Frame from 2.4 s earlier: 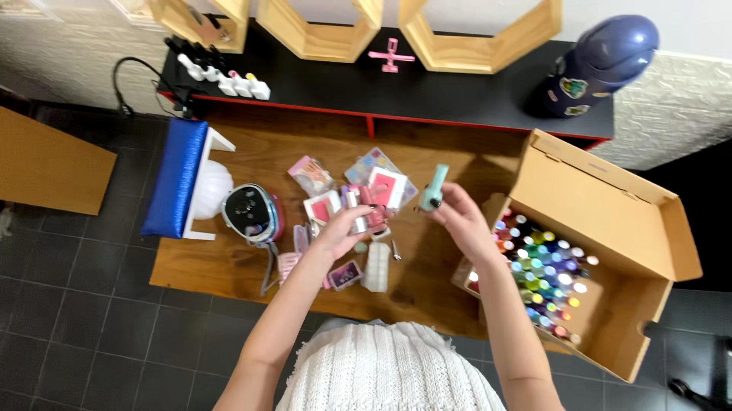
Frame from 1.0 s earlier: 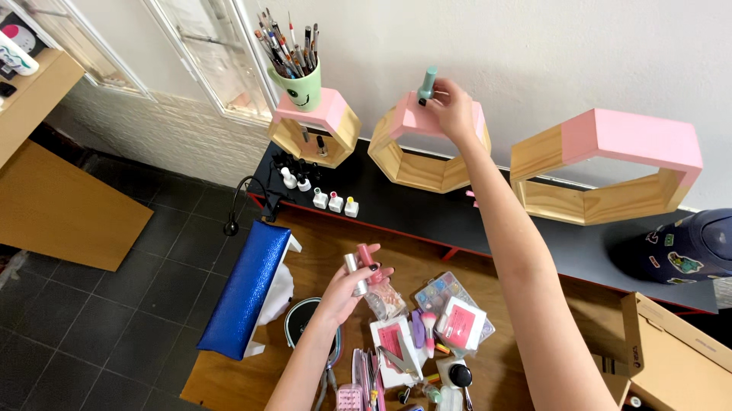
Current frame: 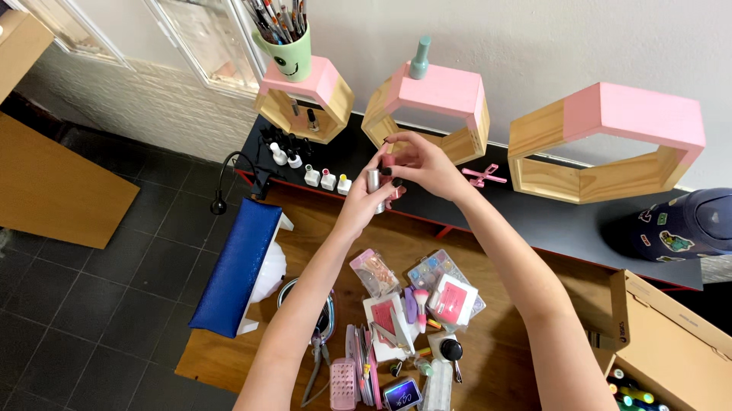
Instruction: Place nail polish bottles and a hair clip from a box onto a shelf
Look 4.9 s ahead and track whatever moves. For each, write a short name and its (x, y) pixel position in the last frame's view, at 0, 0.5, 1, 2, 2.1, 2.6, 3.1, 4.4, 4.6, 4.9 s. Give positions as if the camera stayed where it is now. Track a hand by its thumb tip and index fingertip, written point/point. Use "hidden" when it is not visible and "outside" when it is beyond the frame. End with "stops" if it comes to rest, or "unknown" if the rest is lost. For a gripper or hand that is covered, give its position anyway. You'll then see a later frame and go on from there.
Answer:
rose red nail polish bottle: (389, 167) (449, 64) (445, 62) (447, 62) (447, 62) (447, 62) (447, 62) hidden hidden hidden
silver nail polish bottle: (375, 190) (362, 191) (365, 189) (462, 89) (474, 72) (474, 70) (475, 67) hidden hidden hidden
left hand: (398, 183)/(384, 147) (376, 175)/(382, 167) (379, 174)/(382, 169) (393, 228)/(387, 202) (388, 246)/(384, 222) (369, 264)/(366, 253) (371, 273)/(372, 261) (551, 406)/(552, 395) outside outside
right hand: (387, 173)/(386, 138) (454, 57)/(454, 47) (447, 56)/(446, 42) (465, 87)/(466, 75) (475, 67)/(479, 58) (476, 69)/(482, 62) (472, 85)/(481, 61) outside outside outside

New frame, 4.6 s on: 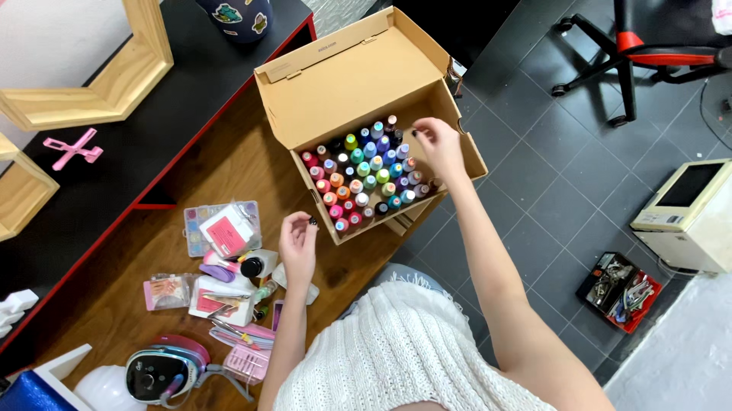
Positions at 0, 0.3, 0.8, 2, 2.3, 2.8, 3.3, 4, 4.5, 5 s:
black nail polish bottle: (397, 136) (398, 133) (397, 164) (387, 186) (382, 191) (358, 195) (332, 205) (225, 281) (133, 333) (46, 379)
rose gold nail polish bottle: (390, 123) (390, 123) (390, 123) (402, 185) (399, 196) (377, 196) (352, 203) (248, 265) (149, 313) (57, 356)
gold nail polish bottle: hidden hidden hidden hidden hidden (434, 182) (417, 158) (220, 249) (79, 332) outside
left hand: (313, 223)/(306, 215) (338, 207)/(332, 202) (401, 188)/(389, 155) (404, 190)/(404, 178) (402, 194)/(398, 193) (380, 191)/(373, 183) (354, 198)/(354, 192) (243, 259)/(252, 252) (148, 308)/(150, 300) (67, 351)/(55, 337)
right hand: (417, 134)/(413, 125) (397, 141)/(396, 129) (401, 158)/(393, 145) (409, 177)/(404, 167) (431, 176)/(424, 165) (439, 185)/(437, 182) (425, 154)/(418, 144) (221, 217)/(207, 217) (111, 326)/(93, 313) outside

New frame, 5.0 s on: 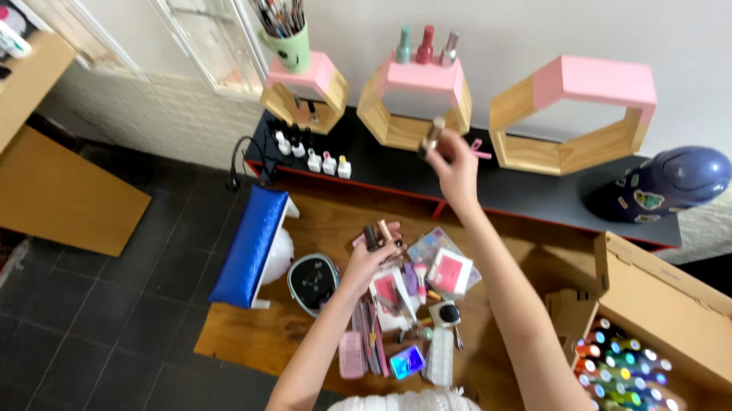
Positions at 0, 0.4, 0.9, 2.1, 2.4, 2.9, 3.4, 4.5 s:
black nail polish bottle: (372, 239) (360, 224) (357, 214) (350, 161) (364, 164) (368, 176) (365, 183) (376, 178)
rose gold nail polish bottle: (387, 235) (375, 221) (371, 210) (372, 152) (385, 154) (396, 158) (418, 107) (428, 61)
gold nail polish bottle: (430, 138) (416, 55) (406, 56) stops
left hand: (402, 243)/(396, 226) (386, 228)/(383, 211) (382, 216)/(378, 200) (381, 159)/(372, 146) (393, 170)/(379, 152) (401, 179)/(387, 161) (390, 183)/(379, 171) (386, 192)/(374, 175)
right hand: (423, 148)/(430, 132) (408, 68)/(417, 49) (399, 70)/(407, 54) (376, 147)/(368, 140) (383, 151)/(380, 141) (401, 153)/(393, 140) (412, 106)/(415, 93) (421, 83)/(431, 66)

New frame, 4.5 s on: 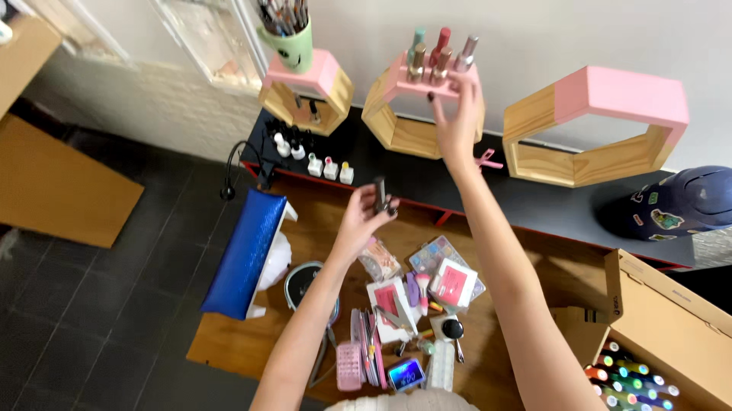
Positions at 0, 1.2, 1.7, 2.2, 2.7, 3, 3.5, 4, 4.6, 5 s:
black nail polish bottle: (381, 195) (470, 72) stops
light pink nail polish bottle: hidden hidden hidden hidden hidden hidden outside outside outside (626, 410)
left hand: (391, 212)/(379, 191) (384, 262)/(384, 251) (375, 272)/(380, 264) (372, 282)/(376, 272) (422, 312)/(425, 310) (474, 348)/(475, 345) (585, 395)/(589, 388) outside outside outside
right hand: (434, 95)/(446, 79) (470, 70)/(477, 57) (469, 72)/(466, 58) (502, 119)/(504, 107) (570, 339)/(571, 333) outside outside outside outside outside

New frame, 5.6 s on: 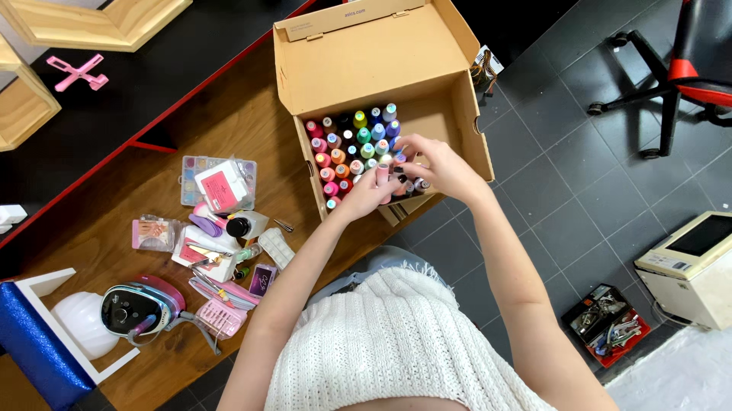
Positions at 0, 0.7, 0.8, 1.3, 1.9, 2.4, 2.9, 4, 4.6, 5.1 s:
light pink nail polish bottle: (382, 178) (356, 181) (356, 181) (345, 190) (237, 242) (108, 310) (30, 317) outside (27, 264) outside
peach orange nail polish bottle: (398, 169) (373, 176) (374, 177) (362, 183) (255, 223) (127, 283) (60, 289) outside outside outside
white nail polish bottle with coral cap: (419, 169) (422, 168) (421, 161) (379, 173) (240, 214) (66, 186) outside outside stops
left hand: (403, 183)/(405, 163) (383, 165)/(381, 161) (378, 171)/(375, 167) (371, 189)/(369, 179) (246, 217)/(253, 206) (120, 285)/(121, 269) (49, 289)/(56, 271) outside (44, 243)/(53, 239) (38, 252)/(30, 231)
right hand: (400, 169)/(394, 148) (427, 168)/(421, 161) (427, 160)/(421, 150) (381, 156)/(378, 147) (234, 208)/(229, 202) (63, 186)/(61, 177) outside outside outside outside

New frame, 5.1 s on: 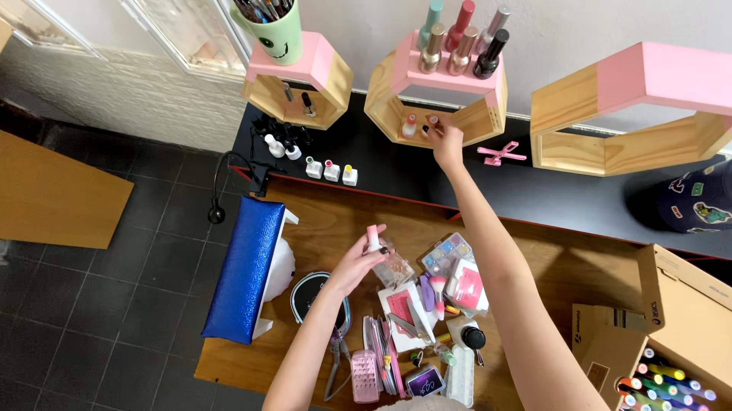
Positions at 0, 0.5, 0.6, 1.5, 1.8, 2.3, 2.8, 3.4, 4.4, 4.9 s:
light pink nail polish bottle: (373, 241) (383, 215) (387, 217) (447, 130) (446, 132) hidden hidden (479, 151) hidden hidden
left hand: (387, 254)/(384, 228) (376, 219)/(383, 214) (378, 217)/(386, 212) (365, 279)/(366, 272) (368, 282)/(370, 276) (369, 285)/(371, 278) (369, 285)/(371, 278) (412, 308)/(413, 299) outside outside
right hand: (432, 126)/(430, 117) (406, 181)/(397, 179) (394, 207)/(386, 199) (450, 130)/(447, 116) (449, 132)/(447, 117) (444, 132)/(443, 110) (434, 127)/(433, 113) (534, 293)/(533, 287) outside outside

